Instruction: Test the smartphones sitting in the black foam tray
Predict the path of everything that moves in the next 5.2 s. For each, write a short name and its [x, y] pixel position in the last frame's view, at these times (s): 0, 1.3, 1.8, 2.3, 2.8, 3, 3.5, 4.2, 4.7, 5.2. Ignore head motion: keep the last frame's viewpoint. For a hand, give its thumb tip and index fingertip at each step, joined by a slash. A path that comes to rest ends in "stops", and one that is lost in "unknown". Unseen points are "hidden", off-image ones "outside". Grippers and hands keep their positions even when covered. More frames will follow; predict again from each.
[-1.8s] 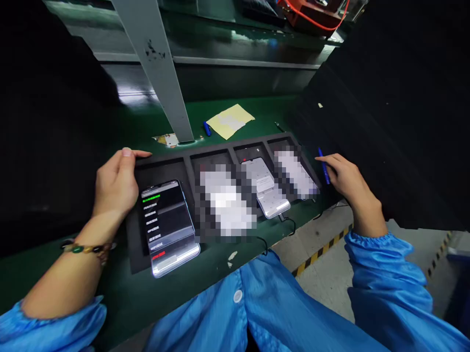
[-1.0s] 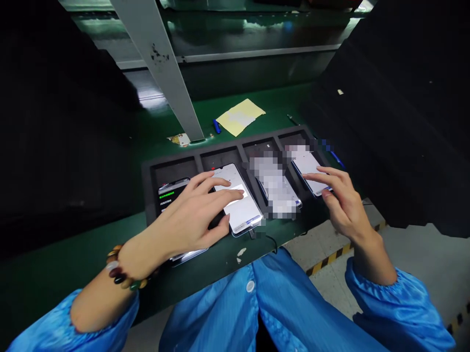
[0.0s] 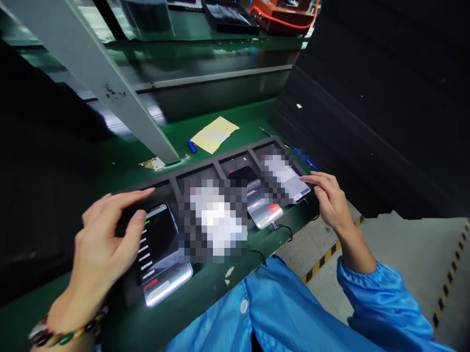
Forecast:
short black adapter cable: [315, 216] [321, 208] hidden hidden hidden [320, 205] [322, 204] [322, 203] [320, 203] [319, 226]
left hand: [150, 213]/[156, 193] outside [128, 342]/[161, 299] [121, 291]/[143, 263] [127, 283]/[142, 261] [126, 283]/[140, 262] [134, 279]/[141, 249] [137, 283]/[152, 253] [133, 297]/[154, 260] [120, 234]/[143, 215]
right hand: [318, 186]/[303, 180] [310, 207]/[314, 202] unknown

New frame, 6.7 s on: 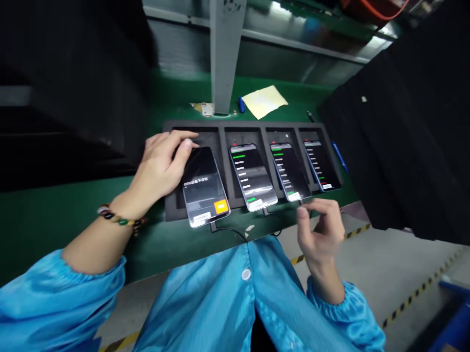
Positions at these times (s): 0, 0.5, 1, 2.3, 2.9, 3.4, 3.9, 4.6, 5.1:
short black adapter cable: [302, 205] [310, 211] [279, 219] hidden [318, 93] [327, 114] stops
short black adapter cable: [276, 219] [276, 219] [270, 216] hidden [316, 101] [323, 116] [327, 123] stops
left hand: [190, 141]/[199, 136] [190, 140]/[198, 136] [190, 142]/[197, 139] [189, 144]/[196, 142] [187, 145]/[191, 137] [187, 149]/[195, 147] [185, 148]/[192, 144] [179, 147]/[186, 145] [179, 147]/[187, 146]
right hand: [294, 209]/[299, 209] [298, 203]/[296, 204] [258, 214]/[270, 213] unknown

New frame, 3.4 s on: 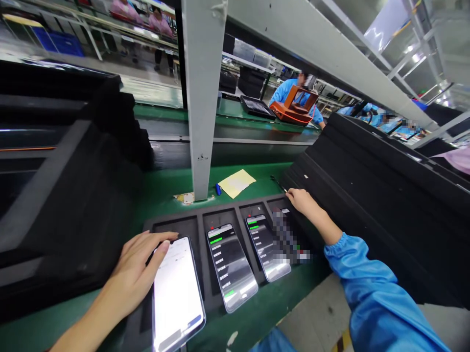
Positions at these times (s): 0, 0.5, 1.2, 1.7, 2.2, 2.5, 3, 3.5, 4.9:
blue pen: [311, 220] [311, 220] [311, 220] [311, 220] [311, 220] [311, 220] [311, 220] [311, 220] [303, 213]
short black adapter cable: [285, 191] [289, 196] [290, 196] [290, 199] [290, 199] [290, 199] hidden hidden hidden
left hand: [167, 246]/[176, 238] [165, 245]/[173, 235] [159, 247]/[167, 238] [160, 245]/[168, 238] [159, 244]/[168, 237] [161, 244]/[172, 238] [170, 260]/[176, 241] [170, 261]/[177, 243] [171, 265]/[179, 246]
right hand: [284, 198]/[286, 193] [288, 204]/[290, 199] [286, 201]/[289, 195] [290, 207]/[285, 199] [294, 203]/[284, 199] [302, 209]/[295, 199] outside [261, 312]/[248, 305] [304, 211]/[305, 210]

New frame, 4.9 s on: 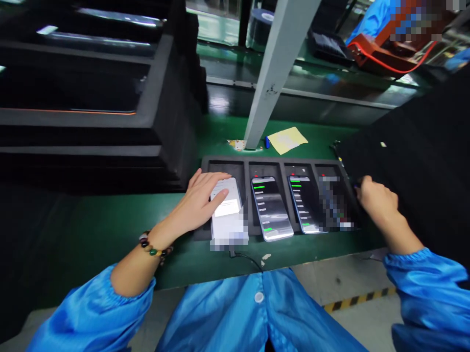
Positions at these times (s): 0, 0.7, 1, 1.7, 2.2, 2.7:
blue pen: [357, 186] [312, 263] [279, 247] [268, 248] [269, 247] [380, 222]
right hand: [359, 185]/[360, 183] [289, 231]/[288, 231] [243, 234]/[260, 246] [238, 236]/[255, 247] [239, 236]/[254, 247] [364, 216]/[367, 204]

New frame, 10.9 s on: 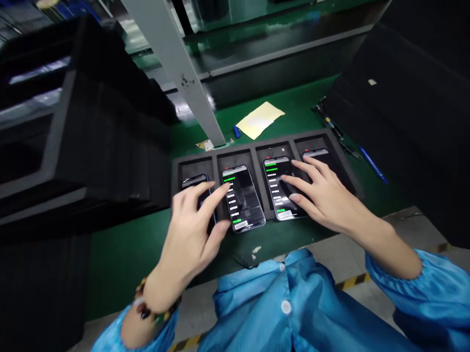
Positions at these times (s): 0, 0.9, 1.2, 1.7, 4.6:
short black adapter cable: [245, 264] [201, 247] [201, 263] [410, 150] [341, 138]
left hand: [229, 212]/[228, 187] [166, 230]/[183, 243] [161, 225]/[175, 226] [172, 215]/[179, 211] [186, 223]/[181, 212]
right hand: [290, 198]/[284, 179] [202, 248]/[214, 251] [202, 259]/[212, 263] [399, 142]/[380, 156] [352, 176]/[339, 163]

